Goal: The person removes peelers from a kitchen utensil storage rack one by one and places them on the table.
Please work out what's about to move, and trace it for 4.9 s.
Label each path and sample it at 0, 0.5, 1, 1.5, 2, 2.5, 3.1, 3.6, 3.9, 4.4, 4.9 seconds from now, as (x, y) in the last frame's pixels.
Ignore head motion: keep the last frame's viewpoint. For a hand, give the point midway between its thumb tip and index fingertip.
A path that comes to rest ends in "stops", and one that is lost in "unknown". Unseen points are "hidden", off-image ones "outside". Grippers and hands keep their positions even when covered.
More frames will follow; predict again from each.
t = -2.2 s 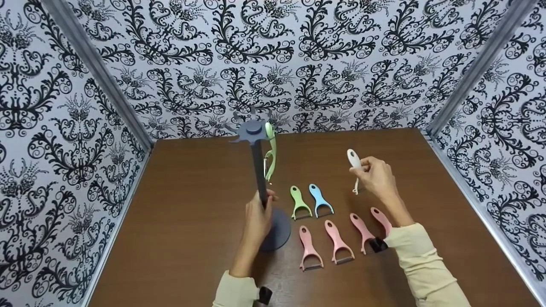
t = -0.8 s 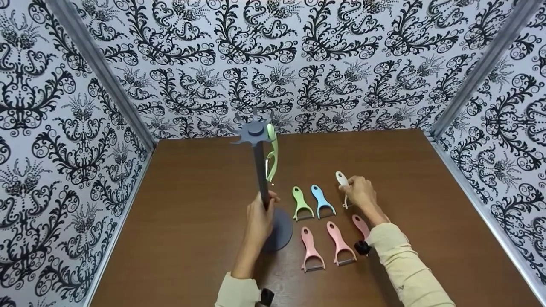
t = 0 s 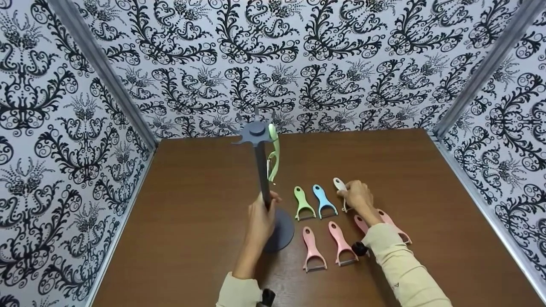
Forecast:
right hand: (342, 194) (340, 197) (342, 198) (342, 196) (342, 193) (343, 178) (326, 160) (309, 152) (298, 149) (280, 150) (271, 153)

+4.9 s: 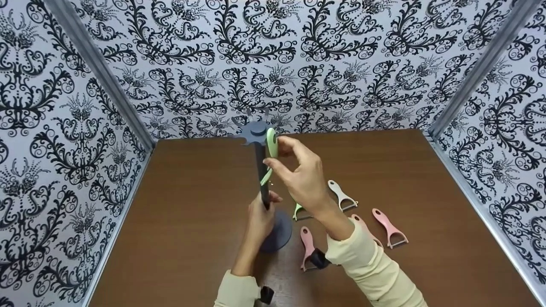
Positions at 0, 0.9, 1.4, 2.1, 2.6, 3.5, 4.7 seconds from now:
light green peeler: (272, 153) (278, 153) (280, 154) (288, 154) (291, 152) (338, 144) (378, 147)
right hand: (269, 153) (275, 155) (278, 157) (286, 157) (289, 155) (335, 147) (377, 149)

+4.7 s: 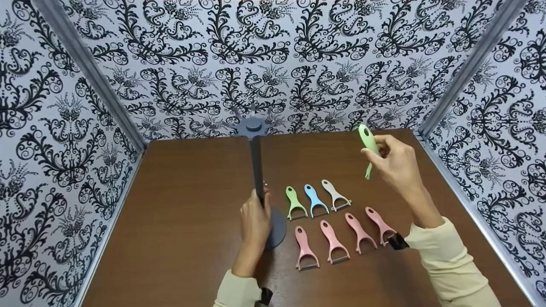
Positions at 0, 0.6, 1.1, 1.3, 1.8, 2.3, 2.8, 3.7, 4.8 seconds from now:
light green peeler: (370, 147) (373, 151) (370, 156) (368, 159) (367, 166) (362, 175) (356, 180) (353, 185) (352, 185)
right hand: (370, 148) (371, 151) (370, 157) (368, 159) (366, 166) (360, 175) (356, 182) (353, 190) (352, 188)

